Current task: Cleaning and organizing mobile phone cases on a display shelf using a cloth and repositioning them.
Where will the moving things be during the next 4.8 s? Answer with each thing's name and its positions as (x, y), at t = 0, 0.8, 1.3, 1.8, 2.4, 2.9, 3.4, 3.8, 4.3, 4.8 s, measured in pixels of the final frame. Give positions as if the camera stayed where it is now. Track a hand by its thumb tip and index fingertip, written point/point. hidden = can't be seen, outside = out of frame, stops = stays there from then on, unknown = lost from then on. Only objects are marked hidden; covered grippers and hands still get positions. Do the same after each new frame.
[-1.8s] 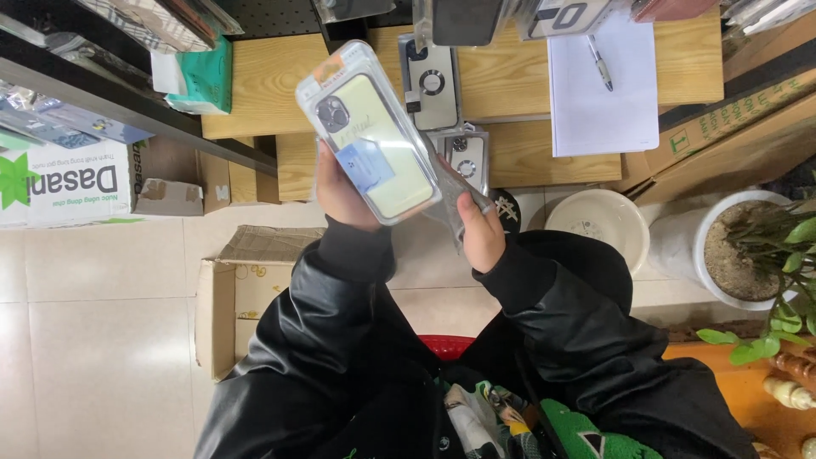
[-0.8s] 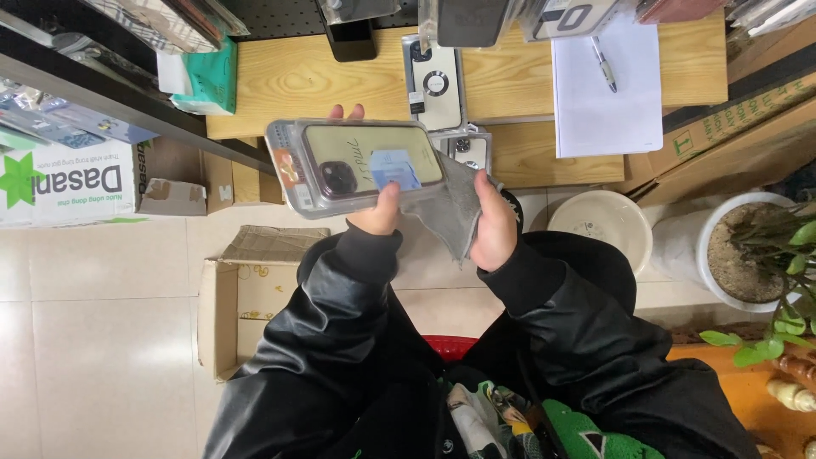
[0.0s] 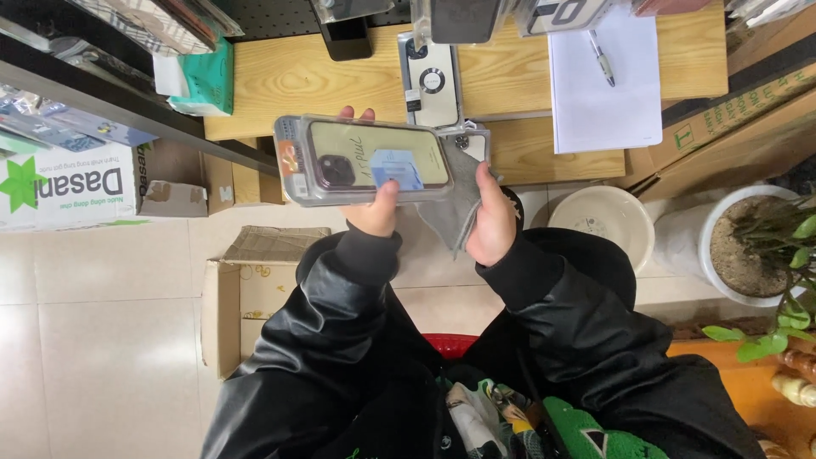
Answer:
packaged phone case with white backing card: (365, 161) (367, 152) (418, 171) (450, 208) (436, 177) (426, 165) (447, 205) (459, 208) (466, 224) (427, 170)
gray cleaning cloth: (454, 204) (399, 213) (415, 208) (486, 159) (507, 157) (412, 215) (475, 168) (505, 182) (489, 185) (468, 163)
left hand: (402, 182)/(321, 127) (350, 130)/(335, 114) (404, 150)/(412, 127) (447, 187)/(440, 137) (432, 157)/(419, 134) (417, 161)/(430, 142) (447, 177)/(445, 134) (455, 236)/(460, 143) (472, 274)/(462, 156) (458, 175)/(379, 126)
right hand: (483, 161)/(451, 149) (401, 270)/(382, 228) (418, 263)/(398, 222) (485, 203)/(471, 157) (529, 170)/(510, 153) (412, 253)/(395, 220) (473, 210)/(460, 165) (530, 201)/(501, 162) (514, 208)/(477, 179) (487, 149)/(486, 153)

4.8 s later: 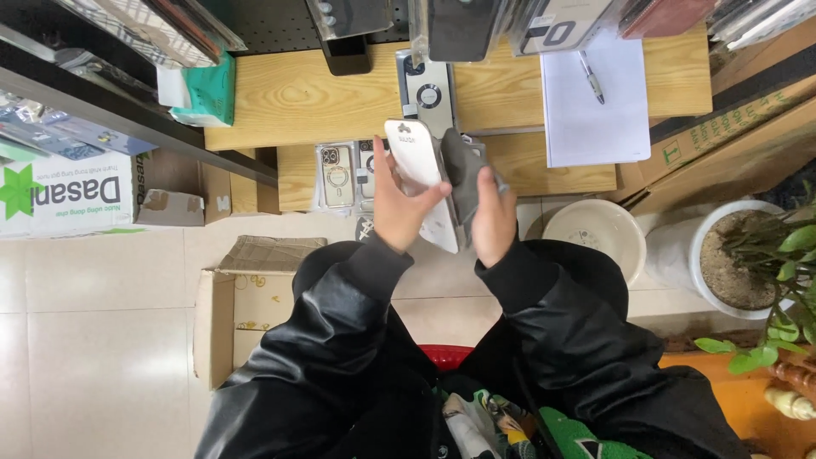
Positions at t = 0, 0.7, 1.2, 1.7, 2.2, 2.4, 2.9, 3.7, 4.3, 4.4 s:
packaged phone case with white backing card: (425, 182) (435, 206) (394, 178) (433, 218) (441, 210) (398, 173) (406, 186) (454, 236) (442, 224) (441, 227)
gray cleaning cloth: (464, 176) (477, 192) (407, 227) (447, 192) (490, 172) (453, 194) (417, 220) (479, 163) (446, 177) (452, 169)
left hand: (454, 187)/(378, 139) (402, 160)/(439, 157) (359, 136)/(411, 128) (406, 167)/(436, 171) (407, 164)/(445, 159) (352, 129)/(404, 112) (376, 144)/(413, 132) (443, 200)/(463, 164) (420, 189)/(434, 159) (417, 185)/(436, 152)
right hand: (483, 163)/(481, 167) (455, 158)/(458, 175) (387, 291)/(371, 228) (405, 252)/(411, 187) (520, 152)/(497, 123) (448, 242)/(427, 185) (387, 275)/(378, 216) (490, 169)/(485, 125) (434, 220)/(429, 158) (442, 203)/(447, 142)

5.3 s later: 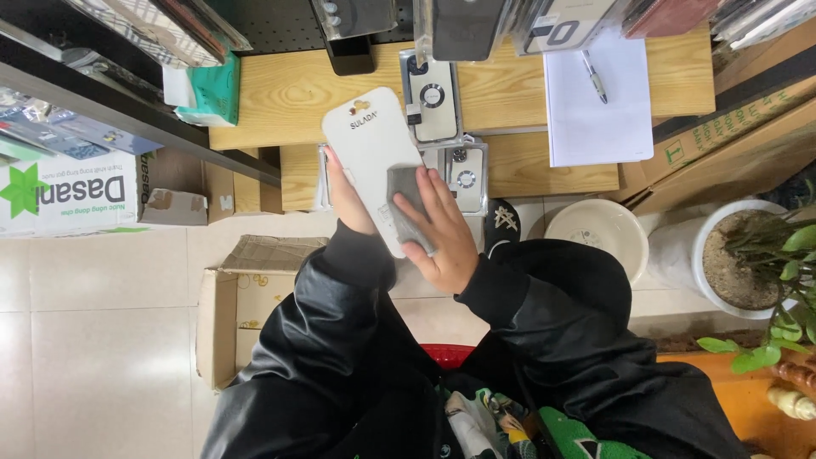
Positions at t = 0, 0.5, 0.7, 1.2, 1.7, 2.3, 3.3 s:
packaged phone case with white backing card: (380, 172) (378, 173) (439, 212) (411, 191) (364, 174) (371, 156) (408, 142)
gray cleaning cloth: (411, 208) (460, 198) (479, 177) (418, 215) (401, 238) (437, 233) (466, 226)
left hand: (336, 154)/(370, 122) (328, 143)/(377, 122) (425, 142)/(444, 136) (380, 138)/(417, 136) (321, 140)/(357, 118) (333, 141)/(319, 116) (395, 149)/(363, 114)
right hand: (403, 246)/(394, 197) (490, 158)/(489, 156) (498, 210)/(462, 146) (407, 278)/(380, 218) (402, 301)/(368, 265) (417, 226)/(414, 212) (435, 194)/(443, 189)

